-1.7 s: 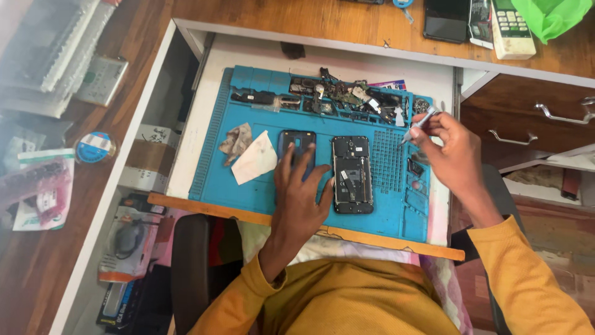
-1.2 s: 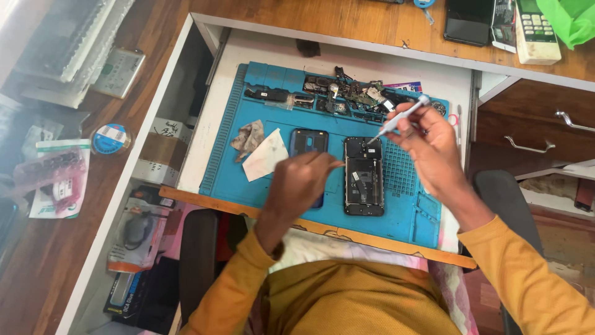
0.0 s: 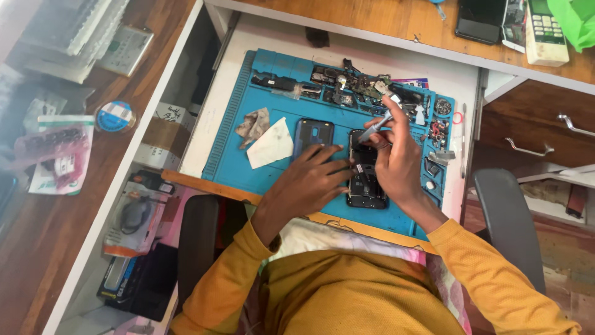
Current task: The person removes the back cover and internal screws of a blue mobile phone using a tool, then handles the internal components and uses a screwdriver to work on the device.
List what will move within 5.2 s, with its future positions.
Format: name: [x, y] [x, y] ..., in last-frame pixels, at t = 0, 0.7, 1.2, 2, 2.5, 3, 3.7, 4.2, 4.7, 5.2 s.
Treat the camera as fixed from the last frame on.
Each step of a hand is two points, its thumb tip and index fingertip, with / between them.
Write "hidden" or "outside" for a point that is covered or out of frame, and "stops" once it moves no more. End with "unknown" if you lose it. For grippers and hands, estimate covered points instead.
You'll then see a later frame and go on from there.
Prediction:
small silver-blue precision screwdriver: [375, 128] [371, 129] [368, 129] [361, 135] [363, 135] [362, 135] [370, 128] [370, 130] [377, 122] [402, 109]
left hand: [345, 194]/[352, 174] [349, 186]/[352, 174] [344, 157]/[341, 147] [350, 155]/[349, 137] [352, 158]/[352, 141] [355, 158]/[352, 137] [357, 159]/[352, 141] [357, 157]/[354, 142] [357, 158]/[355, 144] [330, 163]/[322, 152]
right hand: [377, 135]/[386, 99] [349, 150]/[348, 122] [385, 130]/[365, 104] [358, 141]/[356, 119] [370, 139]/[357, 117] [379, 134]/[355, 114] [376, 134]/[365, 108] [382, 135]/[366, 108] [371, 136]/[378, 93] [397, 117]/[410, 76]

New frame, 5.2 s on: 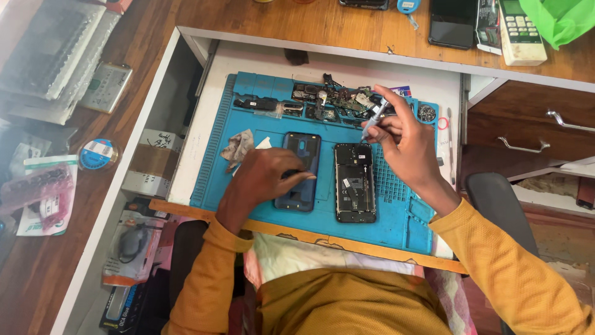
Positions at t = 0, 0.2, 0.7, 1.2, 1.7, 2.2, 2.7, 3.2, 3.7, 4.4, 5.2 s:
small silver-blue precision screwdriver: [374, 120] [364, 127] [356, 138] [354, 143] [357, 140] [359, 132] [355, 141] [355, 144] hidden hidden hidden
left hand: [310, 179]/[302, 169] [307, 177]/[298, 169] [300, 157]/[291, 156] [293, 153]/[286, 152] [286, 146]/[276, 148] [271, 133]/[265, 132] [328, 151]/[324, 139] [351, 147]/[359, 138] [354, 155]/[349, 135] [355, 147]/[357, 132] [356, 150]/[352, 145]
right hand: [371, 128]/[377, 87] [361, 136]/[364, 97] [340, 153]/[345, 126] [374, 144]/[345, 124] [346, 147]/[346, 128] [367, 133]/[353, 114] [350, 152]/[345, 126] [353, 149]/[352, 126] [345, 156]/[340, 133] [356, 143]/[353, 123] [350, 146]/[349, 129]

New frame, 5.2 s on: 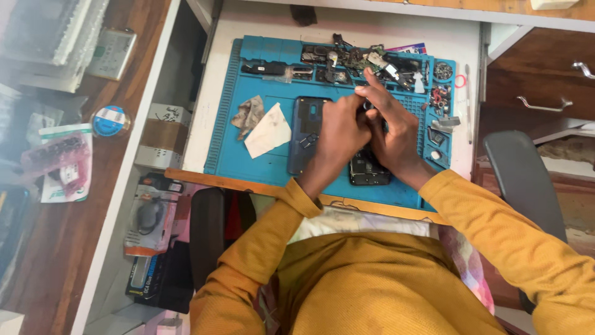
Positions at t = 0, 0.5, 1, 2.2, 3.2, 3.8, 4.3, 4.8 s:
small silver-blue precision screwdriver: hidden [372, 97] [369, 95] [373, 95] [390, 81] [379, 91] stops
left hand: [369, 113]/[365, 107] [367, 112]/[367, 94] [360, 128]/[353, 103] [363, 129]/[357, 106] [317, 135]/[298, 128] [315, 139]/[298, 134] [317, 126]/[299, 124] [350, 129]/[345, 118]
right hand: [364, 104]/[363, 86] [370, 97]/[368, 73] [388, 102]/[361, 73] [379, 103]/[363, 74] [389, 79]/[395, 40] [363, 101]/[369, 77] [381, 89]/[366, 76] [378, 99]/[368, 71]

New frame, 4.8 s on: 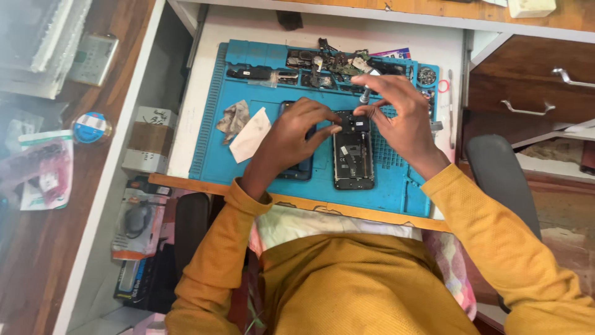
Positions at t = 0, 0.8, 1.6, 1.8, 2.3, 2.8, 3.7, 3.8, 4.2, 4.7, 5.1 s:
small silver-blue precision screwdriver: [364, 97] [364, 100] [366, 95] [364, 100] [362, 101] [363, 100] [363, 88] [362, 88] [350, 94] [349, 96] [346, 100]
left hand: [335, 134]/[331, 124] [298, 117]/[297, 110] [300, 117]/[298, 111] [299, 117]/[297, 111] [301, 120]/[299, 114] [332, 141]/[325, 123] [301, 141]/[292, 131] [301, 142]/[292, 132] [300, 143]/[293, 133] [303, 137]/[294, 131] [305, 134]/[295, 129]
right hand: [362, 105]/[352, 78] [389, 94]/[357, 73] [376, 99]/[359, 72] [386, 94]/[359, 72] [385, 97]/[353, 73] [361, 107]/[370, 63] [362, 96]/[369, 52] [361, 97]/[365, 54] [347, 107]/[343, 73] [337, 103]/[340, 80] [357, 102]/[336, 81]

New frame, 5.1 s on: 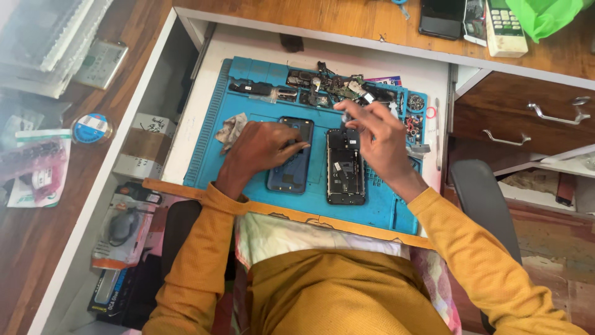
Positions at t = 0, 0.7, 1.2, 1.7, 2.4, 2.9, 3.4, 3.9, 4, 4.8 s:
small silver-blue precision screwdriver: [346, 117] hidden hidden [348, 118] [349, 114] [356, 115] [358, 115] [357, 115] [355, 115] [352, 115]
left hand: [304, 146]/[295, 141] [350, 117]/[351, 105] [344, 118]/[349, 112] [347, 120]/[348, 115] [360, 126]/[346, 114] [347, 135]/[341, 129] [338, 147]/[334, 126] stops
right hand: [355, 120]/[338, 100] [362, 124]/[347, 91] [358, 131]/[343, 94] [359, 129]/[343, 94] [361, 130]/[345, 94] [362, 120]/[356, 86] [361, 122]/[357, 92] [365, 120]/[357, 88] [362, 121]/[356, 89] [351, 125]/[349, 91]

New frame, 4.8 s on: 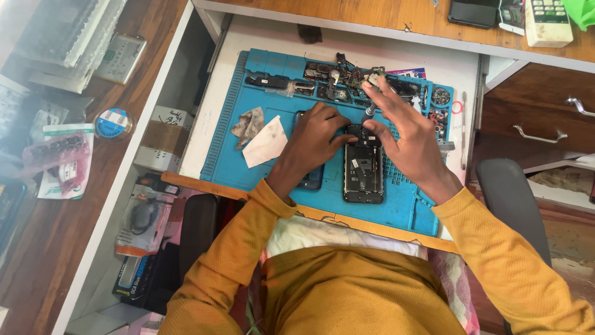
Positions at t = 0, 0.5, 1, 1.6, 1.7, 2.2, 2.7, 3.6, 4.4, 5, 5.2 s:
small silver-blue precision screwdriver: [370, 111] [389, 100] [399, 101] [387, 105] [386, 104] [390, 112] [399, 103] [391, 97] [392, 104] [394, 110] [391, 112]
left hand: [354, 141]/[348, 125] [353, 134]/[347, 131] [311, 157]/[301, 142] [309, 160]/[303, 146] [309, 161]/[303, 146] [333, 145]/[324, 135] [391, 113]/[397, 90] [392, 111]/[391, 96] [396, 111]/[396, 98] [367, 132]/[382, 115] [344, 139]/[352, 128]
right hand: [369, 121]/[368, 85] [386, 107]/[408, 65] [399, 108]/[408, 65] [371, 110]/[380, 90] [373, 111]/[381, 92] [393, 107]/[387, 84] [400, 115]/[399, 75] [397, 118]/[393, 84] [392, 111]/[389, 85] [390, 119]/[394, 81] [410, 112]/[395, 80]

